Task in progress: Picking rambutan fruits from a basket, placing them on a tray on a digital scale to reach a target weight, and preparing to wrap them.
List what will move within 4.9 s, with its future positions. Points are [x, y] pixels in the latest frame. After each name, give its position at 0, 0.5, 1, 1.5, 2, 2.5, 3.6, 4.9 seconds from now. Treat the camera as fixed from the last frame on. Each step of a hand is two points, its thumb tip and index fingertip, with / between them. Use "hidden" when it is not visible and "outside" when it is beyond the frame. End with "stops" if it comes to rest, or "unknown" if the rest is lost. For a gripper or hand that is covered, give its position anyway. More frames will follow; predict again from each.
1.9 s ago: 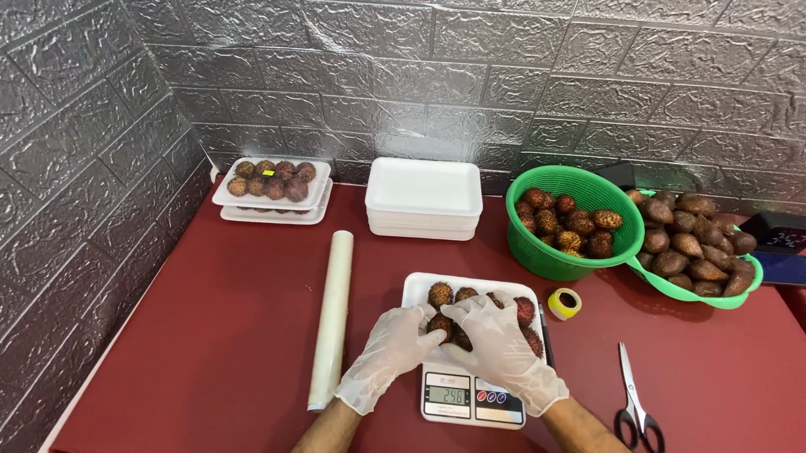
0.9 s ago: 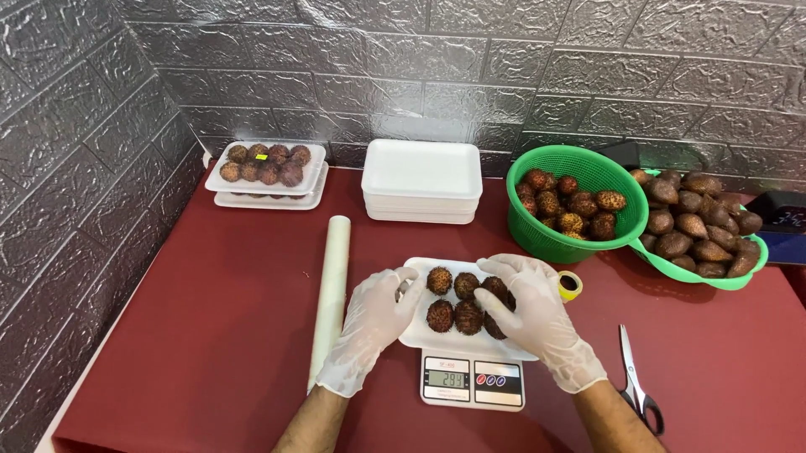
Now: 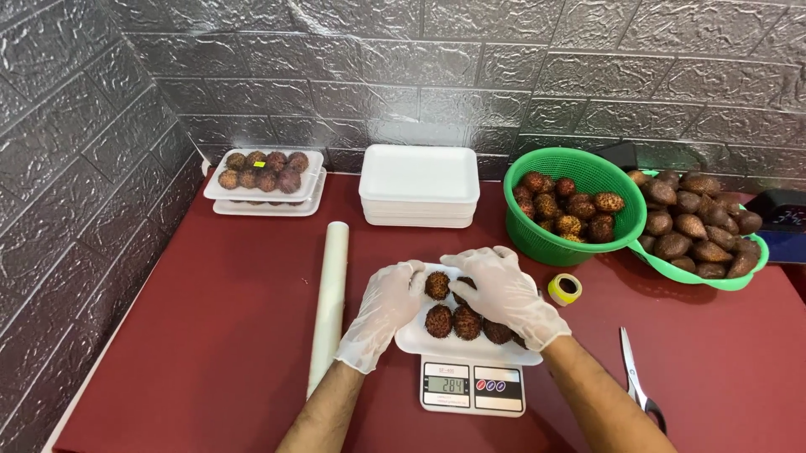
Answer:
small brown rambutan: hidden hidden hidden hidden [556, 196] [544, 205] [417, 298] [415, 303]
left hand: [422, 275]/[425, 274] [421, 274]/[426, 273] [475, 238]/[475, 238] [538, 196]/[544, 197] [537, 203]/[543, 192] [525, 214]/[534, 184] [425, 304]/[408, 305] [396, 286]/[391, 283]
right hand: [455, 285]/[444, 262] [496, 245]/[484, 229] [590, 202]/[590, 185] [549, 216]/[547, 192] [564, 211]/[562, 184] [552, 215]/[547, 186] [424, 315]/[423, 296] [477, 276]/[476, 248]

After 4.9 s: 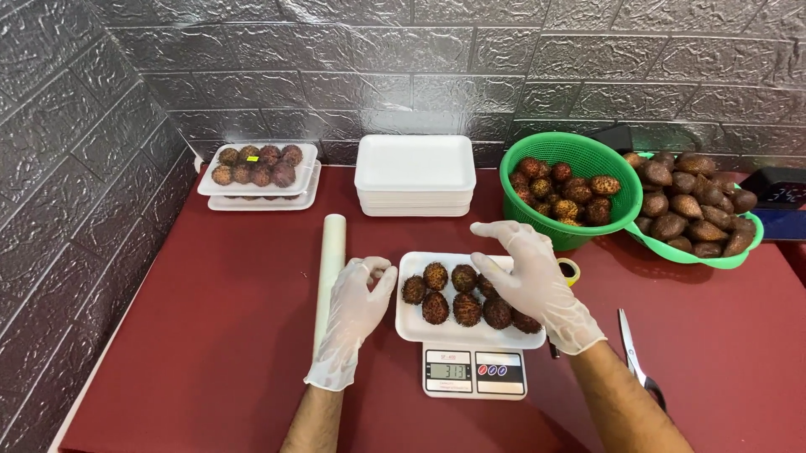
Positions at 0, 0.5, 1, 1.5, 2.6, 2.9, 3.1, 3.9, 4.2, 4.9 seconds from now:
large reddish-brown rambutan: [467, 308] [467, 308] [467, 308] [467, 308] [474, 286] [529, 210] [546, 197] hidden hidden hidden
left hand: [395, 273]/[390, 271] [402, 275]/[398, 271] [405, 278]/[404, 274] [411, 282]/[414, 277] [465, 305]/[466, 269] [521, 220]/[531, 186] [541, 200]/[547, 180] [543, 149]/[550, 158] [529, 154]/[535, 156] [523, 166]/[535, 164]
right hand: [476, 259]/[473, 231] [483, 259]/[478, 234] [492, 260]/[486, 240] [490, 298]/[487, 277] [482, 304]/[473, 267] [529, 231]/[536, 188] [543, 210]/[554, 176] [579, 155]/[576, 145] [545, 163]/[540, 156] [538, 188]/[543, 173]

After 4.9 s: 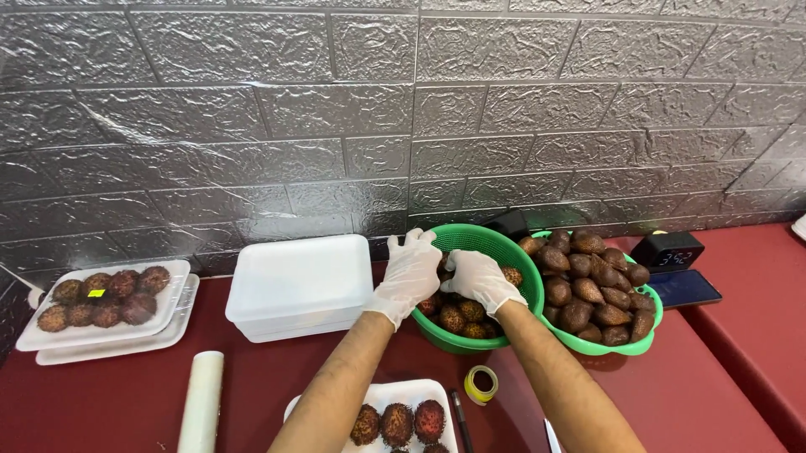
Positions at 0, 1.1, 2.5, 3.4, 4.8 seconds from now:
yellow-speckled rambutan: hidden [435, 305] outside stops
left hand: [421, 274]/[435, 267] [422, 319]/[424, 289] outside outside outside/[313, 446]
right hand: [445, 289]/[449, 270] [438, 324]/[436, 281] outside outside outside/[405, 421]

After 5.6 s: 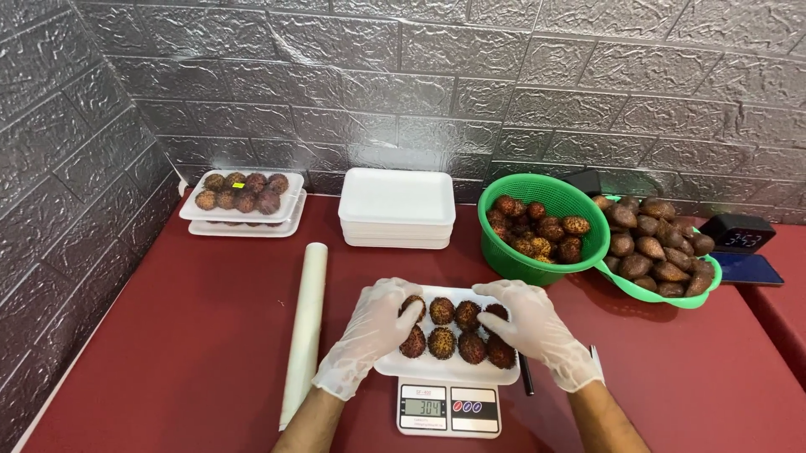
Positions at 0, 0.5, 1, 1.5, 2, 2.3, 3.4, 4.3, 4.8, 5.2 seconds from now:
dark brown rambutan: [467, 316] [467, 316] [467, 311] [476, 292] [525, 215] hidden hidden hidden hidden hidden
left hand: [418, 304]/[424, 295] [439, 298]/[443, 296] [442, 304]/[446, 296] [461, 281]/[469, 278] [510, 211]/[517, 215] [502, 211]/[505, 213] [513, 195]/[522, 179] [497, 201]/[518, 193] [501, 202]/[508, 197] [500, 207]/[514, 203]
right hand: [483, 319]/[474, 292] [467, 327]/[461, 297] [463, 324]/[461, 295] [476, 303]/[469, 274] [519, 226]/[531, 204] [516, 224]/[524, 208] [530, 192]/[526, 184] [514, 216]/[511, 209] [506, 217]/[503, 209] [514, 220]/[508, 202]

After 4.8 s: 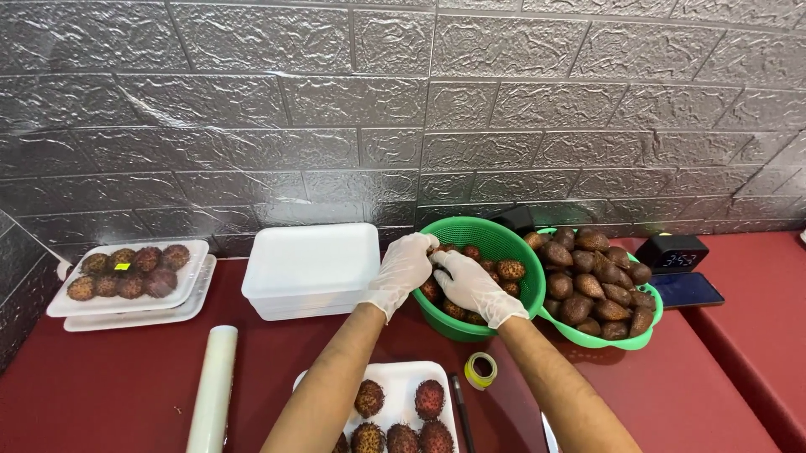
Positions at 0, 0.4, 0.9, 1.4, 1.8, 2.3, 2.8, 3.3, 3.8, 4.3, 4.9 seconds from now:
small dark red rambutan: hidden hidden [434, 264] [437, 253] [431, 273] [406, 368] [394, 394] stops
left hand: [429, 255]/[437, 248] [426, 264]/[442, 256] [420, 251]/[437, 244] [431, 255]/[433, 240] [420, 275]/[421, 265] [388, 393]/[391, 366] [370, 416]/[368, 402] [377, 409]/[376, 404] [369, 399]/[374, 395] [353, 408]/[365, 387] [275, 438]/[288, 404]
right hand: [434, 274]/[432, 264] [443, 277]/[435, 258] [439, 276]/[435, 249] [446, 251]/[441, 238] [425, 302]/[431, 257] [404, 399]/[395, 355] [392, 431]/[386, 386] [393, 429]/[385, 390] [386, 423]/[381, 387] [390, 396]/[385, 365] [436, 415]/[428, 383]

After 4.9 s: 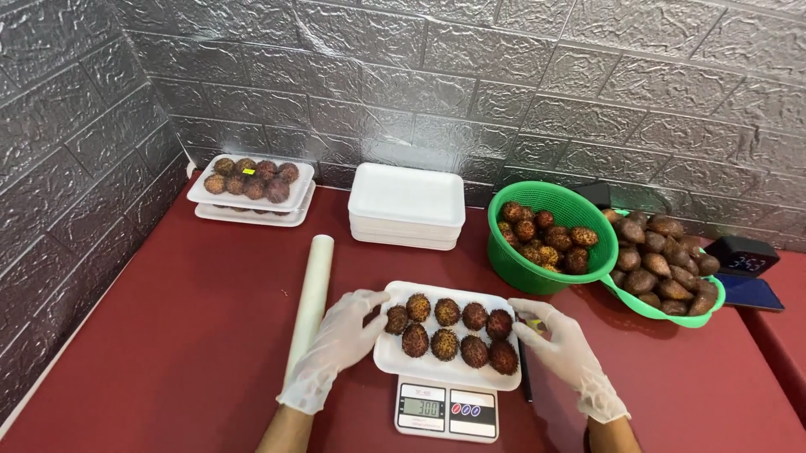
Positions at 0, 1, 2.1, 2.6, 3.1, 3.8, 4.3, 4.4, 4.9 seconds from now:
left hand: [383, 315]/[388, 296] [395, 328]/[397, 305] [393, 333]/[402, 307] [394, 336]/[401, 313] [423, 308]/[423, 284] [426, 307]/[423, 287] [423, 305]/[421, 290] [429, 305]/[429, 288] [439, 317]/[443, 298]
right hand: [517, 325]/[509, 303] [521, 363]/[518, 335] [508, 372]/[502, 344] [505, 371]/[504, 345] [501, 330]/[496, 300] [445, 321]/[441, 293] [461, 303]/[457, 281] [475, 316]/[471, 292] [467, 328]/[465, 299]

